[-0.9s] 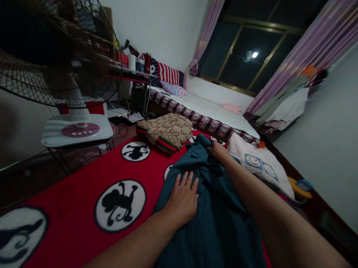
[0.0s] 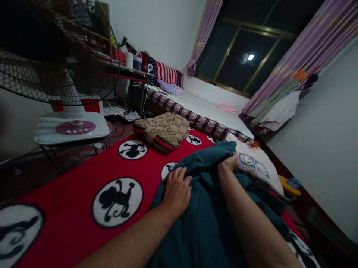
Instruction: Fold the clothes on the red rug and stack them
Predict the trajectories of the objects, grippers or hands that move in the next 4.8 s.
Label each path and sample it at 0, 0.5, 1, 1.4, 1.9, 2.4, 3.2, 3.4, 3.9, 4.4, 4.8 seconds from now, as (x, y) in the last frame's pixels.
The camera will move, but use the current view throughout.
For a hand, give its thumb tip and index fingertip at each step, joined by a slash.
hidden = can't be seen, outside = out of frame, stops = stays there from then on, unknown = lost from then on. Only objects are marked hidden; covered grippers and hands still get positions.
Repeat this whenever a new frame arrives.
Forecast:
teal jacket: (204, 207) (204, 204) (202, 202) (202, 199) (201, 208) (195, 246) (197, 265) outside outside (202, 233) (199, 220)
left hand: (190, 187)/(193, 179) (188, 183)/(193, 171) (189, 187)/(190, 175) (194, 191)/(193, 174) (193, 191)/(196, 177) (191, 190)/(193, 175) (163, 264)/(173, 248) outside outside (194, 191)/(194, 177) (195, 191)/(195, 177)
right hand: (235, 152)/(232, 150) (204, 142)/(208, 138) (199, 146)/(203, 142) (201, 144)/(203, 143) (186, 147)/(189, 142) (203, 193)/(193, 181) outside/(182, 258) (201, 256)/(179, 242) (206, 253)/(188, 250) (233, 218)/(225, 206) (250, 191)/(242, 182)

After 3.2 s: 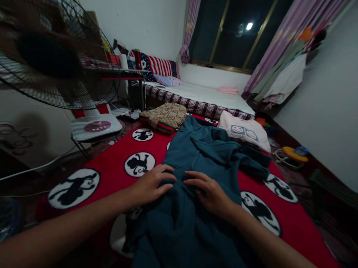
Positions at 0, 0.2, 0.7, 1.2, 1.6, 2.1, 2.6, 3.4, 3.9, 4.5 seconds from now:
teal jacket: (193, 186) (196, 191) (202, 181) (199, 178) (201, 178) (194, 180) (196, 176) (192, 176) (199, 170) (202, 168)
left hand: (172, 186)/(178, 181) (171, 225)/(177, 204) (198, 206)/(201, 205) (193, 156)/(193, 147) (194, 156)/(193, 147) (169, 135)/(174, 135) (183, 142)/(181, 140) (180, 145)/(181, 142) (189, 130)/(185, 131) (188, 132)/(189, 132)
right hand: (197, 190)/(183, 183) (198, 187)/(182, 180) (201, 186)/(188, 183) (218, 163)/(212, 156) (238, 150)/(233, 146) (202, 146)/(197, 135) (188, 180)/(187, 166) (186, 167)/(187, 159) unknown

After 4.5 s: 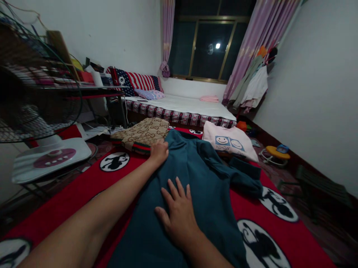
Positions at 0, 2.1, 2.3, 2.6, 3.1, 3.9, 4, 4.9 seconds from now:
teal jacket: (190, 194) hidden (183, 228) (180, 231) (181, 222) (165, 220) (164, 214) (176, 188)
left hand: (170, 151)/(171, 151) (184, 171)/(187, 170) (184, 174)/(186, 170) (183, 174)/(182, 175) (180, 169)/(184, 153) (165, 134)/(162, 135) (161, 139)/(157, 141) (177, 148)/(177, 148)

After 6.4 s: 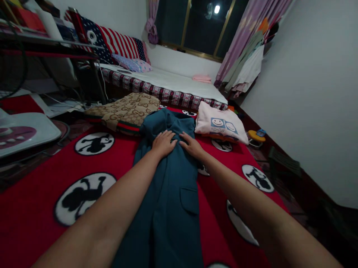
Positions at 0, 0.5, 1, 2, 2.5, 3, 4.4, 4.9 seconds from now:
teal jacket: (168, 182) (162, 213) (161, 226) (163, 239) (160, 189) (160, 178) (169, 201) (163, 196)
left hand: (176, 141)/(176, 135) (176, 152)/(176, 141) (186, 184)/(194, 189) outside (142, 123)/(134, 113) (155, 118)/(150, 118) (133, 205)/(155, 214) (127, 221)/(135, 179)
right hand: (180, 144)/(178, 134) (200, 221)/(189, 200) outside outside/(166, 264) (160, 185)/(163, 166) (167, 181)/(164, 171) (197, 164)/(194, 158) (194, 164)/(190, 159)

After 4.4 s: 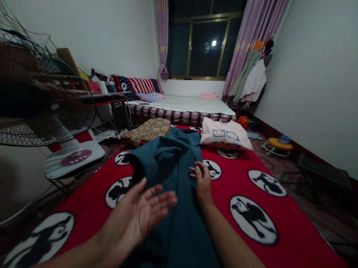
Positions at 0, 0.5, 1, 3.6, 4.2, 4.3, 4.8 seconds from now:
teal jacket: (175, 190) (173, 192) (175, 195) (174, 157) (177, 193) stops
left hand: (151, 181)/(164, 191) (148, 208)/(153, 178) outside (164, 153)/(165, 156) (152, 207)/(156, 192) (149, 208)/(154, 196) (157, 178)/(152, 171)
right hand: (198, 166)/(196, 163) (195, 167)/(194, 164) (205, 165)/(200, 163) (197, 155)/(196, 156) (203, 207)/(203, 192) (208, 206)/(207, 197) (210, 172)/(212, 179)

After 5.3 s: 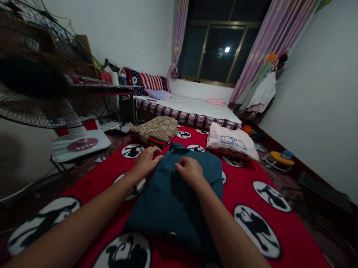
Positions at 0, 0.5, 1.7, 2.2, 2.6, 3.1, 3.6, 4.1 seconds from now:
teal jacket: (178, 195) (180, 190) (183, 192) (186, 196) (186, 195) (181, 193) stops
left hand: (162, 156)/(161, 154) (172, 153)/(176, 146) (181, 155)/(183, 146) (182, 170)/(181, 160) (186, 178)/(186, 163) (184, 176)/(185, 164) (177, 168)/(182, 163) (152, 160)/(146, 170)
right hand: (178, 165)/(180, 167) (174, 171)/(174, 173) (183, 164)/(181, 162) (219, 153)/(219, 151) (218, 160)/(220, 158) (193, 165)/(195, 157) (181, 173)/(184, 163) (180, 175)/(184, 165)

